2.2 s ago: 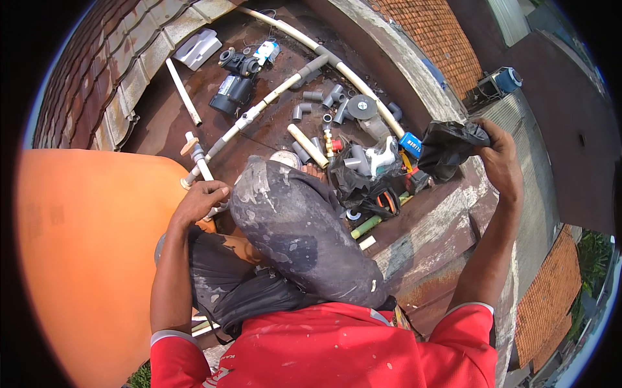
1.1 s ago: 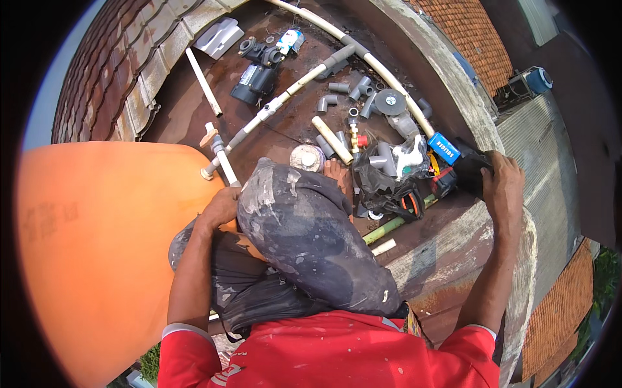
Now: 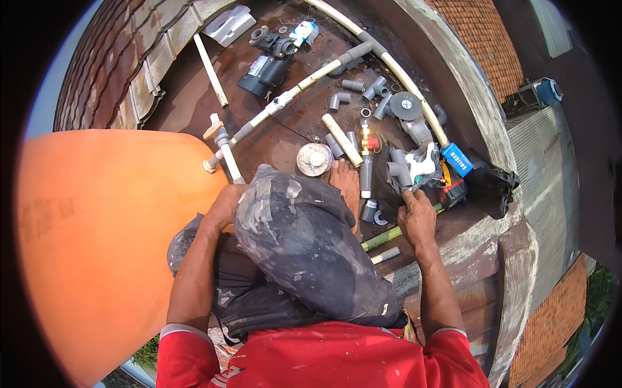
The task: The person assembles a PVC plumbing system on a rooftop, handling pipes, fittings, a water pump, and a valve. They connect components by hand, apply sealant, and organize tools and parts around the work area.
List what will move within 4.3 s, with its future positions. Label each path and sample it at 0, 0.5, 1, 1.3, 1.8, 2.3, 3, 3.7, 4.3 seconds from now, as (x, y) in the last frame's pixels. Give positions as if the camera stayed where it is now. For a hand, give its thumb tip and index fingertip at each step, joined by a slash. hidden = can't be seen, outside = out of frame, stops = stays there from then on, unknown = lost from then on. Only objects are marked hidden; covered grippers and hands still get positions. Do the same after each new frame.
crumpled black bag with orange-handled tool: (391, 194) (407, 212) hidden hidden hidden hidden hidden hidden hidden
left hand: (254, 194)/(256, 197) (263, 187)/(260, 188) (280, 158)/(281, 150) (281, 163)/(279, 159) (265, 146)/(256, 144) (274, 104)/(273, 103) (308, 95)/(299, 95) (313, 93)/(305, 99) (313, 100)/(304, 96)
right hand: (405, 207)/(404, 198) (418, 196)/(423, 196) (372, 148)/(375, 140) (370, 160)/(382, 156) (357, 171)/(368, 164) (338, 126)/(345, 127) (335, 125)/(342, 129) (323, 70)/(330, 71) (287, 159)/(288, 155)

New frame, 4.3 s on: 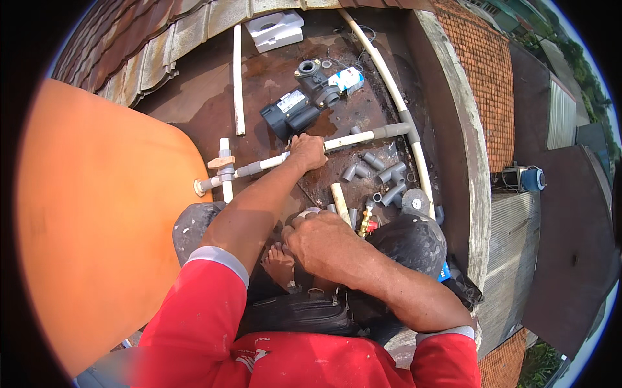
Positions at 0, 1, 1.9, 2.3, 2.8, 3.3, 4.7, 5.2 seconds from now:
black water pump: (299, 107) (306, 97) (294, 102) (290, 99) (286, 100) (286, 100) (286, 100) (280, 100)
left hand: (326, 159)/(317, 149) (303, 135)/(285, 100) (276, 124)/(288, 85) (273, 122)/(281, 84) (282, 74)/(274, 68) (245, 65)/(253, 80) (297, 103)/(290, 98) (305, 103)/(299, 99)
right hand: (303, 250)/(303, 243) (321, 239)/(321, 235) (319, 245)/(326, 243) (325, 243)/(333, 241) (360, 216)/(360, 214) (378, 189)/(381, 186) (322, 107)/(322, 111) (319, 94)/(317, 98)

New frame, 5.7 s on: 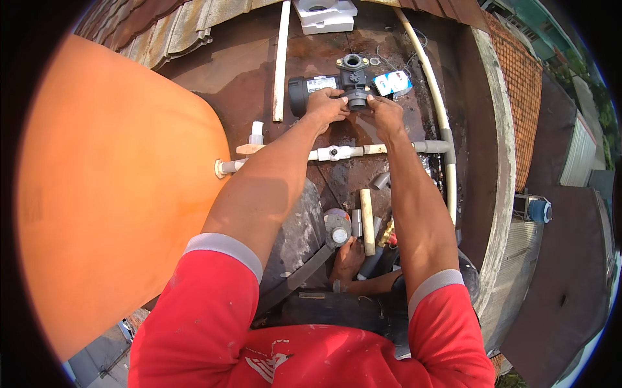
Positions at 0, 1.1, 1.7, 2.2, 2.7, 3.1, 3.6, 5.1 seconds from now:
short grey PVC fitting: hidden (403, 170) (375, 159) (376, 150) (375, 151) (376, 148) (393, 167) hidden
left hand: (347, 99)/(344, 94) (353, 151)/(360, 145) (356, 149)/(363, 148) (358, 149)/(358, 151) (357, 149)/(357, 153) (357, 150)/(356, 154) (358, 144)/(355, 149) (349, 137)/(346, 141)
right hand: (368, 95)/(366, 98) (390, 179)/(392, 169) (382, 154)/(380, 160) (375, 145)/(382, 148) (375, 146)/(383, 151) (375, 144)/(384, 151) (391, 176)/(393, 173) (387, 171)/(389, 169)

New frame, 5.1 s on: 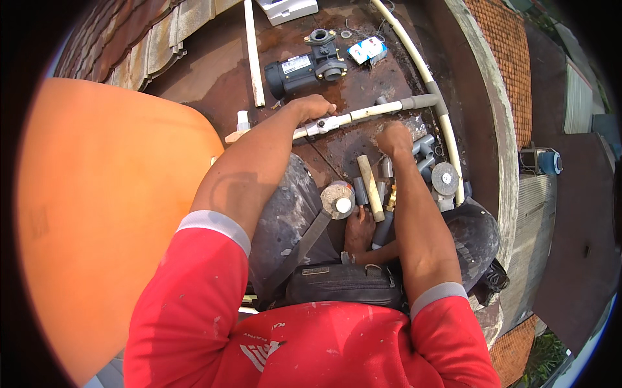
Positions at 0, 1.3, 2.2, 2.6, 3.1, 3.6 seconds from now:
brass valve with red handle on grey pipe: (392, 197) (390, 211) (393, 201) stops
left hand: (336, 110)/(334, 116) (350, 105)/(345, 111) (346, 117)/(343, 120) (349, 113)/(341, 122) (350, 114)/(338, 108) (325, 162)/(325, 153)
right hand: (381, 136)/(383, 135) (396, 201)/(399, 196) (413, 151)/(415, 148) (398, 169)/(407, 169) (476, 133)/(482, 140) (431, 245)/(433, 241)

